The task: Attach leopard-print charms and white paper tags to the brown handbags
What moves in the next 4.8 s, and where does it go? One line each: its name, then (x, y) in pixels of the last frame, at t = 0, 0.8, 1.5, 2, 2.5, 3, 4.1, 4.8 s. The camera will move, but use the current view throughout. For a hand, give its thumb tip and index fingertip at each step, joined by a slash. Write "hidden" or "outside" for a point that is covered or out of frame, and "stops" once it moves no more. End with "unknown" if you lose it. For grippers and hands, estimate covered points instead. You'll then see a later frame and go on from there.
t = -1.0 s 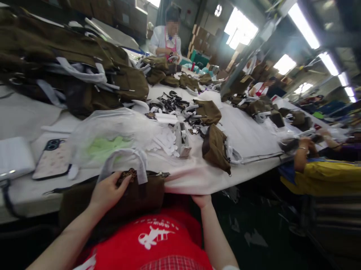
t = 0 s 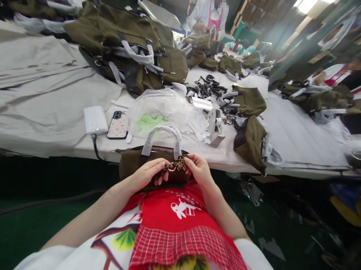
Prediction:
leopard-print charm: (179, 164) (179, 167) (182, 169) (181, 168) (175, 179) hidden (172, 166) (170, 170)
left hand: (167, 163)/(171, 169) (175, 170)/(179, 168) (179, 168)/(180, 167) (178, 165)/(181, 167) (179, 159)/(174, 157) (183, 152)/(177, 155) (173, 151)/(168, 153) (165, 156)/(162, 160)
right hand: (184, 159)/(185, 160) (184, 170)/(181, 167) (185, 168)/(185, 172) (187, 166)/(186, 173) (180, 177)/(183, 186) (176, 160)/(176, 164) (176, 158)/(173, 163) (176, 171)/(177, 170)

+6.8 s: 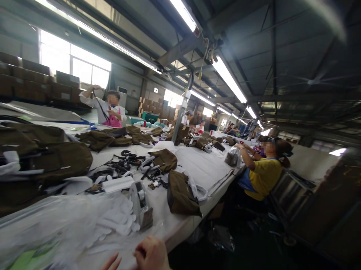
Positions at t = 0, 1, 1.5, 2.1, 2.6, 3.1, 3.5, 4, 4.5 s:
right hand: (137, 258)/(135, 256) (155, 231)/(157, 235) (167, 221)/(169, 224) (158, 262)/(158, 265) outside outside outside outside outside

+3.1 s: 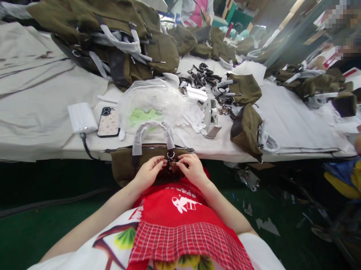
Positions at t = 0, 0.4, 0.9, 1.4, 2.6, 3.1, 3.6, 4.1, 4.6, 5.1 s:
left hand: (164, 160)/(165, 158) (172, 161)/(171, 161) (172, 164)/(174, 166) (173, 163)/(171, 161) (170, 164)/(169, 163) unknown
right hand: (178, 163)/(178, 165) (172, 166)/(172, 167) (172, 166)/(173, 168) (172, 166)/(172, 168) (174, 161)/(173, 163) unknown

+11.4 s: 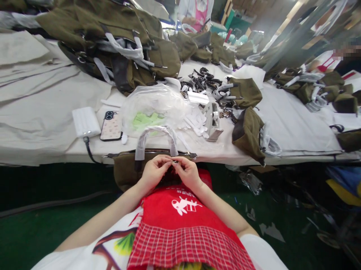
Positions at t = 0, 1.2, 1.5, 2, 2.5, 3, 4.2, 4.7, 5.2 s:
right hand: (174, 164)/(171, 160) (176, 159)/(173, 160) (173, 160)/(172, 162) (176, 158)/(176, 162) (180, 176)/(177, 164) (181, 165)/(178, 164) (178, 166)/(178, 163) unknown

